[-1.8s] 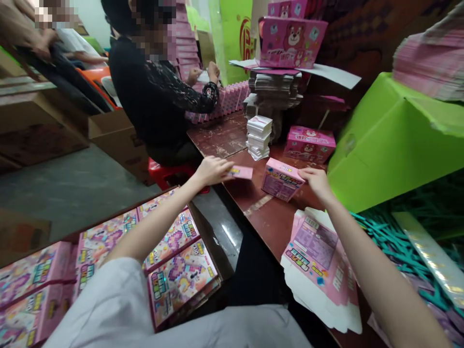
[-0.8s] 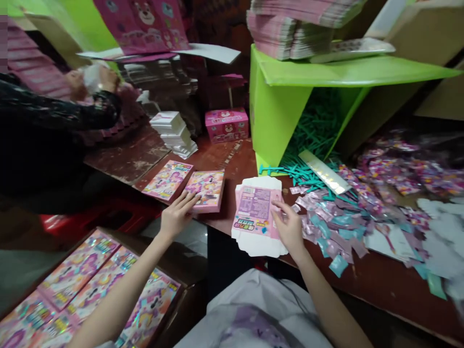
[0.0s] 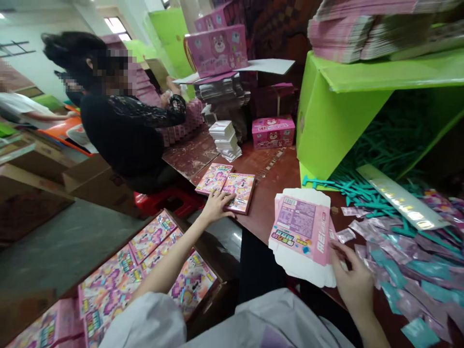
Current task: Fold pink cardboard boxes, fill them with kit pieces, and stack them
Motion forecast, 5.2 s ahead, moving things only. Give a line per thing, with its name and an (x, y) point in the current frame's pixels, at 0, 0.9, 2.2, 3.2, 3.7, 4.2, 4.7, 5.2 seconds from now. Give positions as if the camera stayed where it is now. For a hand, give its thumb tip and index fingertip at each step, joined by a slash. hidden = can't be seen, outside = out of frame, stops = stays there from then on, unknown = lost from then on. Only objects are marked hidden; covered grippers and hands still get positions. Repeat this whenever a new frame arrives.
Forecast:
pink kit box: (301, 231) (304, 229) (306, 215) (284, 245) (298, 241) (328, 253) outside outside
long shiny white strip: (401, 196) (401, 196) (395, 190) (452, 181) outside (454, 186) stops
left hand: (234, 213)/(236, 194) (216, 189)/(213, 180) (316, 220)/(309, 214) (292, 240)/(281, 228) (310, 243)/(298, 230) (329, 241)/(327, 237) (353, 300)/(351, 302) (347, 293)/(349, 293)
right hand: (331, 252)/(331, 244) (310, 241)/(316, 232) (424, 219)/(435, 209) outside outside (366, 282)/(395, 259) (431, 344)/(429, 305) (416, 341)/(403, 330)

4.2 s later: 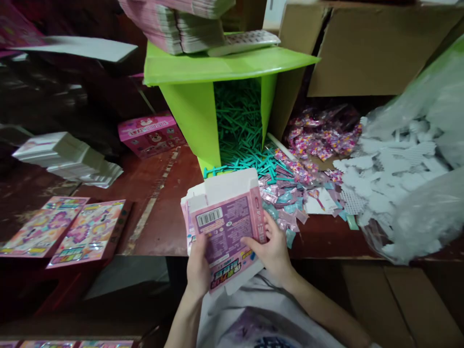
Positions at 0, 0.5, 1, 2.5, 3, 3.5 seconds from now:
pink kit box: (228, 232) (262, 287) (258, 299) (273, 274) (276, 276) (275, 283)
left hand: (204, 231)/(213, 224) (235, 262)/(242, 261) (239, 256)/(242, 254) unknown
right hand: (240, 242)/(257, 211) (272, 254)/(273, 230) (273, 256)/(271, 253) (354, 213)/(357, 214) (295, 247)/(293, 247) (361, 206)/(365, 203)

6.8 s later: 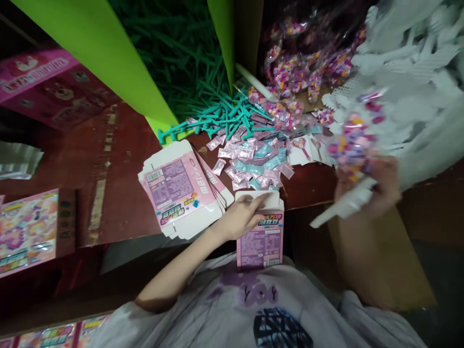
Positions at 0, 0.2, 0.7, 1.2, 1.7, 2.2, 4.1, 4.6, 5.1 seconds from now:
pink kit box: (260, 237) (260, 240) (260, 240) (261, 245) (256, 243) (261, 250) outside (38, 233) (35, 231)
bag of colorful beads: (355, 140) (288, 139) (237, 184) (250, 199) hidden hidden hidden hidden hidden
white plastic pegboard: (344, 204) (278, 180) (275, 193) (274, 199) (257, 208) hidden hidden hidden hidden
left hand: (265, 215)/(271, 195) (231, 165)/(244, 151) (234, 181)/(216, 160) (255, 205)/(249, 199) (245, 219)/(242, 221) (233, 221)/(241, 205) (1, 284)/outside (24, 245)/(14, 257) (103, 221)/(88, 223)
right hand: (361, 159)/(358, 168) (292, 152)/(293, 160) (285, 182)/(284, 181) (284, 183)/(284, 180) (260, 206)/(263, 208) (287, 215)/(274, 211) unknown

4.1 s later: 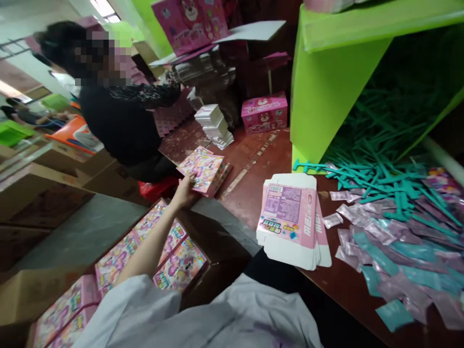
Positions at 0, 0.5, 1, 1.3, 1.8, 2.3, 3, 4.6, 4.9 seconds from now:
pink kit box: (205, 171) (213, 176) (217, 175) stops
pink kit box: (289, 215) (289, 215) (289, 215) (284, 213) (304, 233) (378, 293) outside outside (389, 318)
left hand: (196, 191)/(197, 182) (209, 179)/(202, 180) (244, 196)/(235, 190) (267, 211)/(261, 209) (272, 228)/(279, 224) (355, 306)/(336, 285) outside/(378, 331) unknown

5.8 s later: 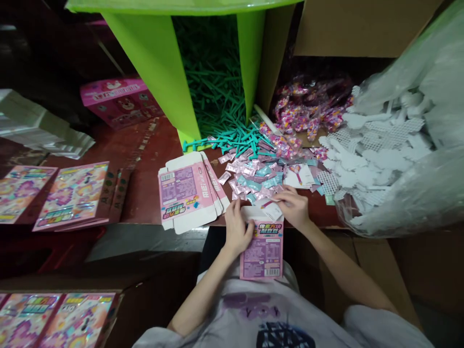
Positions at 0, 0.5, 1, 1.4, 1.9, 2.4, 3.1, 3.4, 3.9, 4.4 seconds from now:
bag of colorful beads: hidden hidden (339, 107) (331, 115) (332, 126) (291, 167) (240, 189) (246, 191) (255, 208) hidden
white plastic pegboard: hidden hidden hidden hidden (352, 123) (277, 200) (275, 196) (271, 204) (270, 211) hidden
white card with wand picture: (270, 204) (258, 194) stops
teal plastic tool: hidden hidden hidden (242, 154) (250, 198) (254, 213) hidden hidden hidden hidden
left hand: (252, 219)/(242, 198) (248, 169)/(248, 167) (255, 159)/(257, 160) (247, 155)/(245, 155) (244, 205)/(244, 199) (258, 223)/(257, 225) (244, 196)/(233, 185) (252, 197)/(232, 177) (257, 209)/(250, 196) (250, 225)/(252, 230)
right hand: (277, 197)/(275, 199) (287, 180)/(283, 173) (331, 125)/(332, 119) (322, 126)/(324, 125) (334, 128)/(338, 127) (291, 173)/(296, 177) (284, 184)/(287, 182) (275, 206)/(278, 197) (270, 215)/(273, 218) (284, 218)/(279, 213)

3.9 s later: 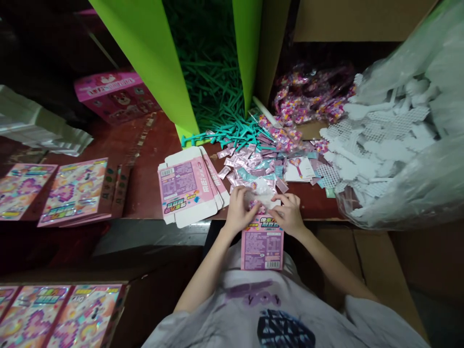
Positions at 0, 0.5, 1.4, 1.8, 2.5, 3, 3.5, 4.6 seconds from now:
pink kit box: (262, 242) (262, 241) (261, 246) (263, 246) (170, 199) (56, 188) stops
pink kit box: (185, 186) (185, 186) (185, 186) (185, 186) (185, 186) (185, 186) (185, 186) (245, 241)
white card with wand picture: (260, 187) (260, 187) (260, 187) (260, 187) (263, 193) (325, 170) (297, 170) (297, 170)
left hand: (257, 202)/(250, 189) (250, 218)/(252, 223) (248, 222)/(252, 216) (254, 227)/(255, 224) (122, 252)/(98, 239) (94, 216)/(74, 203) (196, 219)/(202, 205) (222, 219)/(223, 209)
right hand: (271, 208)/(273, 211) (284, 210)/(280, 205) (279, 217)/(275, 217) (276, 224)/(276, 224) (258, 198)/(267, 182) (318, 173)/(336, 163) (262, 182)/(262, 177) (260, 217)/(260, 213)

